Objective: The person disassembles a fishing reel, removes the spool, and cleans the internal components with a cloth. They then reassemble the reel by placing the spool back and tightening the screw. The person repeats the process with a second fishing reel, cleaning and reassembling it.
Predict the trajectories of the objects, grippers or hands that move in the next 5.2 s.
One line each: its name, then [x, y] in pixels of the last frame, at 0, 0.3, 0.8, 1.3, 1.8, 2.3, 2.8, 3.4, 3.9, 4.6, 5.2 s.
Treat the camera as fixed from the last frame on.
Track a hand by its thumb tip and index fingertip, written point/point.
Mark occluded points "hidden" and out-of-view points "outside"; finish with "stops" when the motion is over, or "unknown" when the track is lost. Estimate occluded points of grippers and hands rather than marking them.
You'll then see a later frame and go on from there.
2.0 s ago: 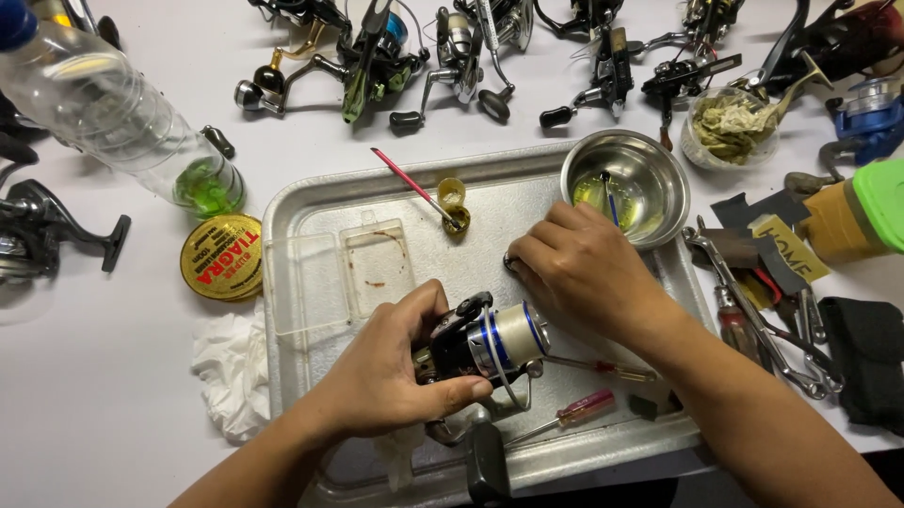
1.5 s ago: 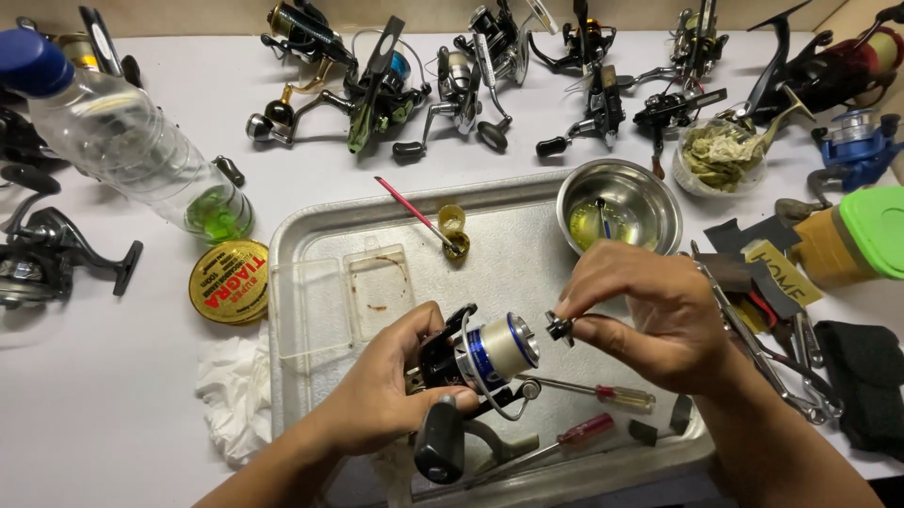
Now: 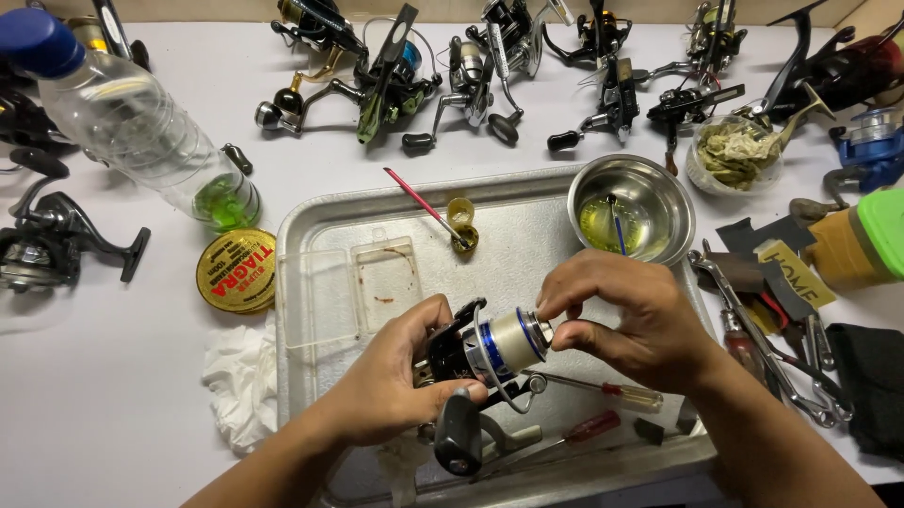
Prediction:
right hand: [552, 341]/[546, 316] [547, 322]/[559, 327] [556, 362]/[549, 328] [548, 332]/[554, 341] [558, 366]/[544, 331] [552, 346]/[545, 320] [549, 336]/[562, 353] [553, 353]/[541, 328] [555, 362]/[548, 332] [548, 350]/[556, 332] [546, 340]/[561, 350]

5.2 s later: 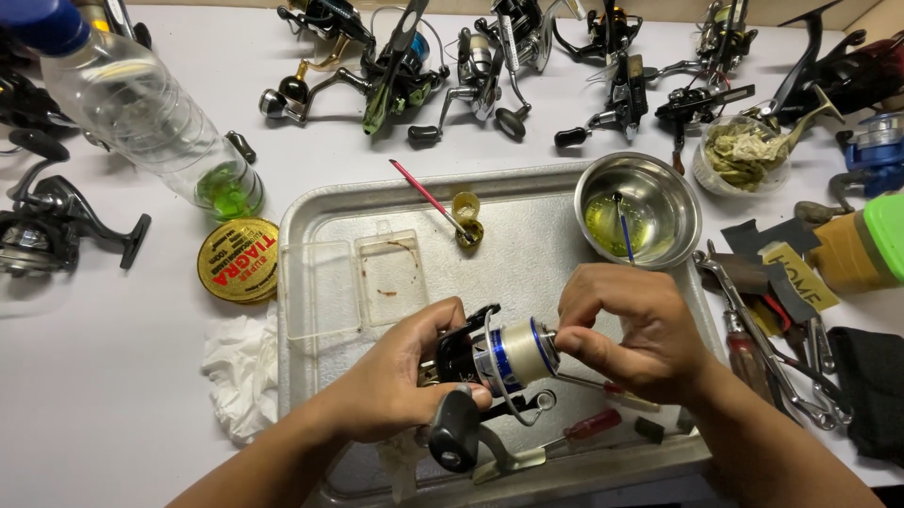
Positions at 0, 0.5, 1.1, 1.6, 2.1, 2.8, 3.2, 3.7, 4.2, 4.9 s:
black spinning reel with blue-trimmed spool: [484, 358] [484, 354] [483, 351] [485, 353] [485, 356] [480, 374] [444, 329] [348, 265] [430, 311] [471, 349]
small black and silver drag knob: [548, 343] [552, 340] [549, 337] [551, 340] [549, 341] [558, 359] [512, 289] [385, 184] [492, 264] hidden
stained off-white cloth: [400, 461] [400, 461] [400, 461] [400, 461] [400, 461] [400, 461] [400, 461] [374, 416] [510, 449] [524, 306]
left hand: [486, 401]/[451, 356] [485, 395]/[448, 357] [481, 393]/[449, 358] [484, 394]/[448, 357] [485, 394]/[449, 357] [482, 407]/[453, 367] [432, 336]/[460, 267] [305, 265]/[378, 297] [431, 350]/[418, 301] [495, 400]/[437, 347]
right hand: [556, 337]/[569, 347] [565, 351]/[551, 323] [561, 353]/[549, 320] [562, 345]/[552, 323] [555, 318]/[570, 344] [571, 374]/[557, 340] [558, 304]/[556, 311] [400, 453]/[346, 439] [547, 497]/[492, 465] [545, 288]/[521, 270]

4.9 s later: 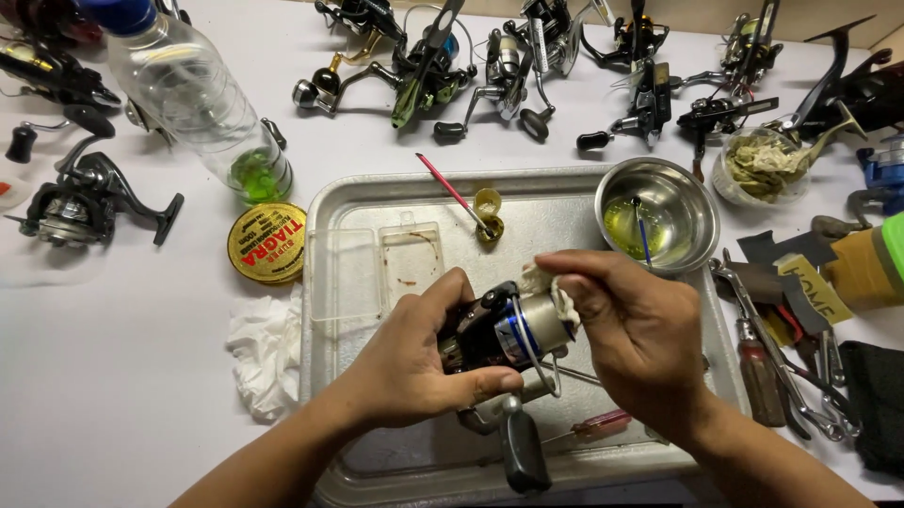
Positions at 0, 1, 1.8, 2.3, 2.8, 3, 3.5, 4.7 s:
black spinning reel with blue-trimmed spool: [494, 336] [452, 271] [480, 297] [479, 291] [487, 289] [483, 288] [495, 292] [447, 278]
small black and silver drag knob: hidden [472, 209] [520, 242] [511, 233] [530, 243] [527, 245] [536, 251] [474, 207]
stained off-white cloth: [554, 294] [434, 343] [501, 378] [498, 356] [496, 360] [484, 359] [504, 309] [532, 336]
left hand: [517, 385]/[461, 333] [436, 282]/[415, 290] [472, 315]/[438, 303] [458, 303]/[440, 296] [470, 330]/[460, 309] [469, 313]/[454, 305] [461, 313]/[459, 310] [410, 258]/[445, 258]
right hand: [572, 280]/[548, 262] [451, 370]/[453, 355] [494, 351]/[494, 328] [500, 359]/[518, 348] [503, 330]/[498, 305] [496, 337]/[496, 324] [487, 326]/[505, 326] [554, 308]/[525, 331]

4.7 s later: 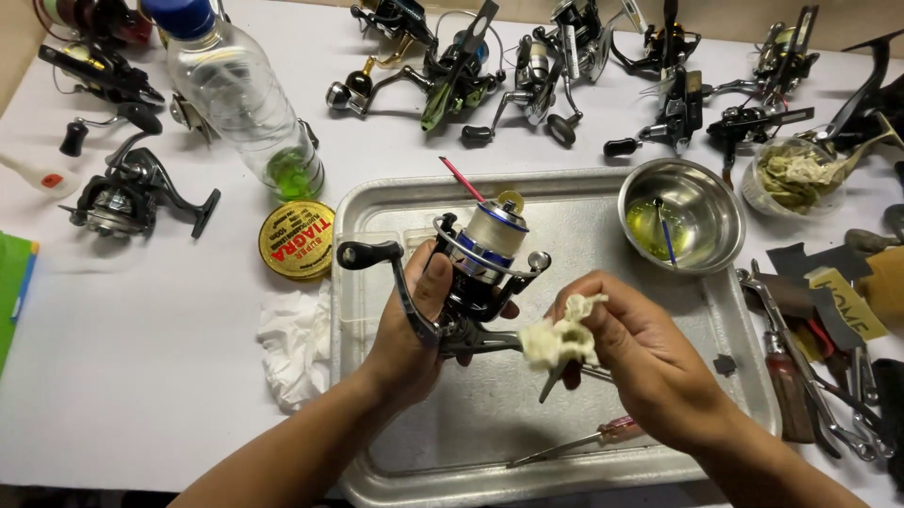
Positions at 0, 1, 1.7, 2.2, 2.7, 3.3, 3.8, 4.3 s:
black spinning reel with blue-trimmed spool: [477, 278] [471, 263] outside outside outside [344, 12] [331, 18] [316, 25]
small black and silver drag knob: [507, 209] [486, 193] hidden hidden hidden hidden hidden hidden
stained off-white cloth: [559, 339] [460, 423] stops
left hand: [444, 257]/[474, 259] [411, 255]/[463, 249] [509, 321]/[492, 304] [506, 324]/[491, 307] [499, 320]/[486, 299] [495, 316]/[483, 298] [494, 313]/[484, 297] [504, 318]/[488, 298]
right hand: [586, 311]/[554, 333] [585, 376]/[537, 325] outside unknown

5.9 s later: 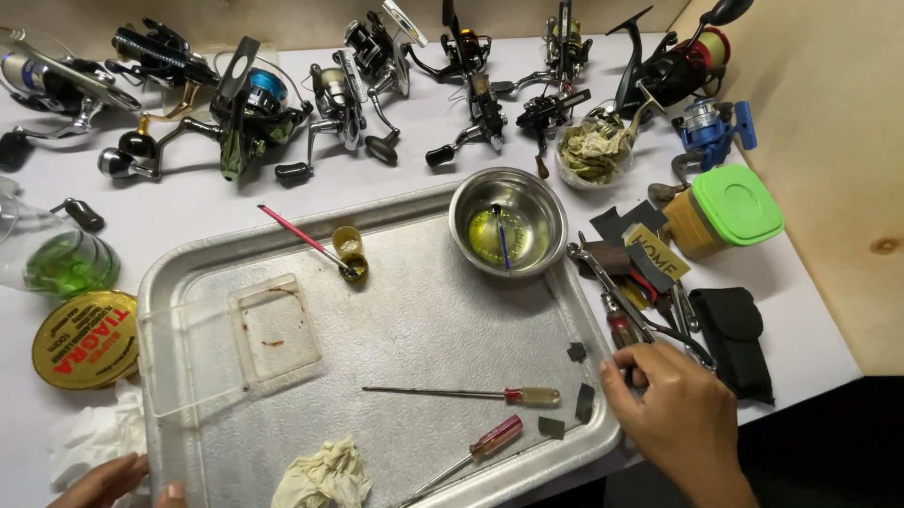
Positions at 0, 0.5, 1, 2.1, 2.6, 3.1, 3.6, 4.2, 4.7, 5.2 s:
silver-gold spinning reel: [616, 121] [616, 121] [616, 121] [675, 71] [416, 251] [294, 340] [355, 384] [364, 393] [359, 381] [355, 377]
right hand: [605, 367]/[619, 366] [612, 382]/[629, 386] [684, 111]/[685, 100] [728, 65]/[729, 60] [501, 310]/[501, 285] [334, 458]/[351, 410] [390, 379]/[376, 370] [397, 370]/[396, 374] [398, 371]/[396, 359] [398, 363]/[398, 356]

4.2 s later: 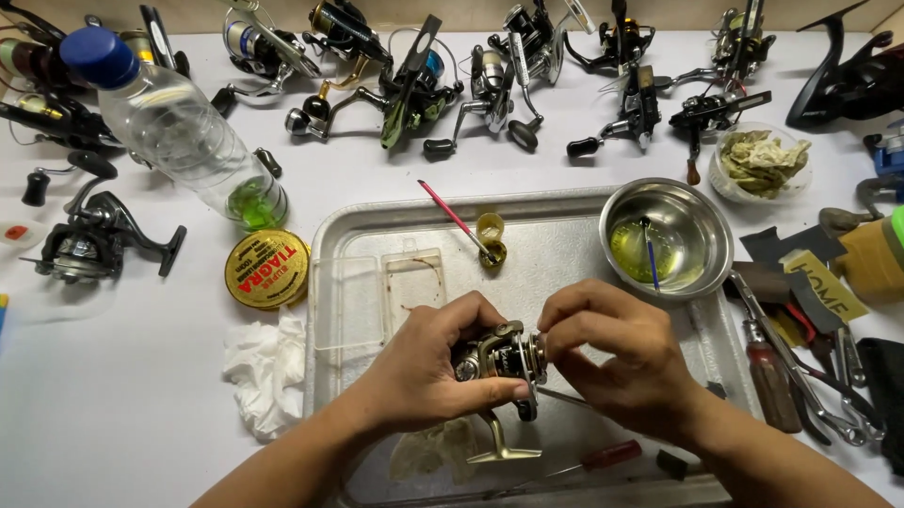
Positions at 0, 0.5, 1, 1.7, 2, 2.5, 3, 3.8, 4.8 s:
silver-gold spinning reel: [500, 363] [495, 351] stops
left hand: [527, 395]/[500, 343] [524, 386]/[490, 339] [521, 380]/[488, 332] [520, 376]/[482, 333] [523, 380]/[484, 337] [524, 381]/[489, 337] [526, 386]/[487, 341] [523, 378]/[482, 337] [523, 378]/[481, 337]
right hand: [542, 348]/[543, 351] [540, 349]/[537, 337] stops

